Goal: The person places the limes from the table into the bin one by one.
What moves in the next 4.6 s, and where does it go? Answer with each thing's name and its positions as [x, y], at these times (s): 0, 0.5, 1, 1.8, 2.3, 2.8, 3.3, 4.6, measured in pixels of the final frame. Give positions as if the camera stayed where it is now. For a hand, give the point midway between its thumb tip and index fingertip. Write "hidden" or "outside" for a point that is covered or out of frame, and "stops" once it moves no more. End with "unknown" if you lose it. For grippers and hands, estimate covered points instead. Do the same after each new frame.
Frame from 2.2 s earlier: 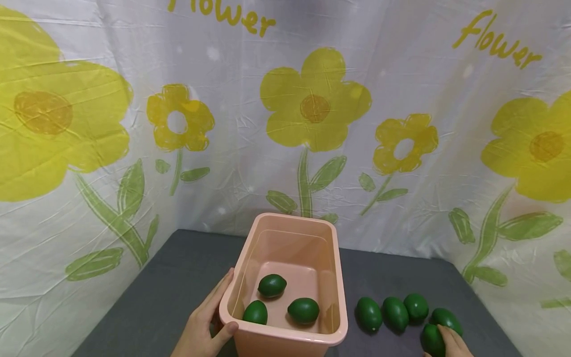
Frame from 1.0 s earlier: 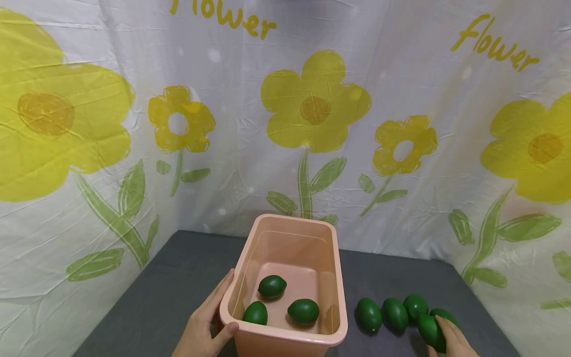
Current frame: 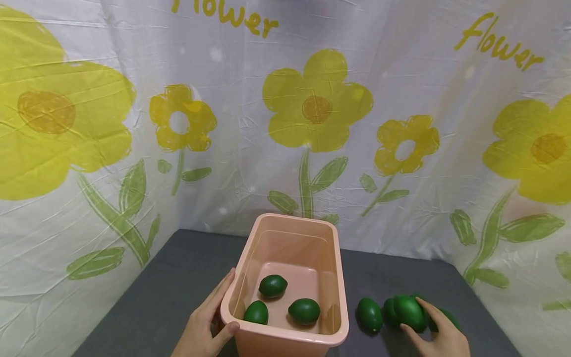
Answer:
green lime: [410, 312] [395, 303] [386, 296] [364, 278] [356, 271] [344, 266] [329, 263] [281, 323]
right hand: [403, 309] [390, 300] [382, 291] [362, 274] [354, 269] [340, 262] [327, 260] [341, 271]

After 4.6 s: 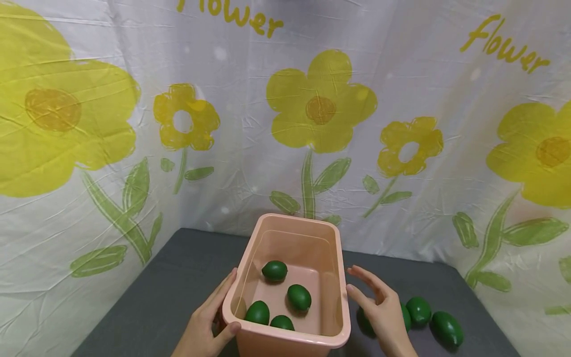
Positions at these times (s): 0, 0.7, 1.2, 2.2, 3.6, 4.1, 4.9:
green lime: [363, 320] [363, 320] [363, 320] [363, 320] [372, 316] [378, 304] [380, 292]
right hand: [343, 272] [355, 288] [363, 305] [369, 315] [364, 315] [370, 303] [373, 292]

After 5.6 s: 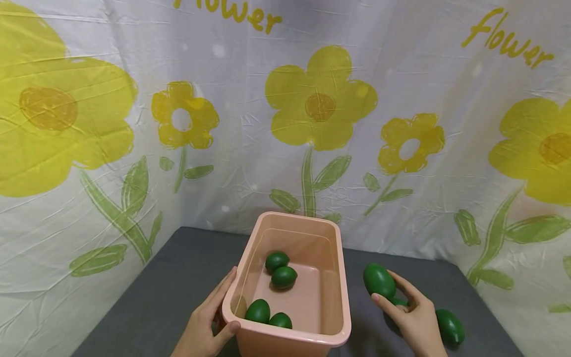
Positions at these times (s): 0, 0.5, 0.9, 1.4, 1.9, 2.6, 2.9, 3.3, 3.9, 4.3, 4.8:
green lime: [379, 283] [370, 274] [357, 271] [349, 269] [339, 267] [330, 266] [306, 323] stops
right hand: [372, 279] [363, 271] [352, 269] [343, 268] [335, 265] [324, 264] [325, 264] [329, 265] [339, 267] [350, 270] [370, 276]

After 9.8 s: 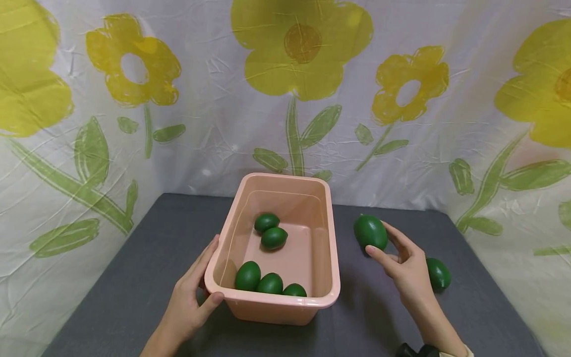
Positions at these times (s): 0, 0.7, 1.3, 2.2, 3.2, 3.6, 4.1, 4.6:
green lime: [370, 233] [342, 228] [314, 238] [292, 272] stops
right hand: [366, 233] [338, 230] [309, 236] [367, 246] [364, 241] [360, 241] [359, 241] [365, 235]

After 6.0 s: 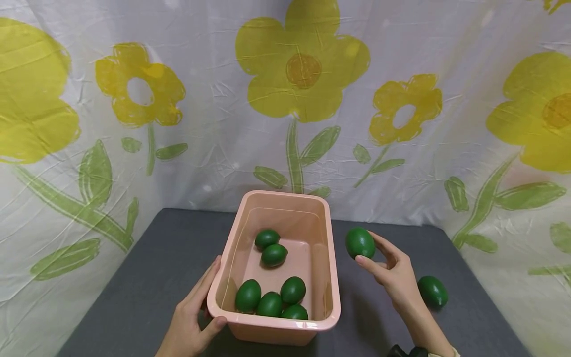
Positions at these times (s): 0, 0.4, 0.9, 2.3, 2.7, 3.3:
green lime: [360, 244] [355, 243] [341, 240] [319, 242] [318, 244] [295, 260]
right hand: [355, 244] [349, 244] [336, 241] [316, 243] stops

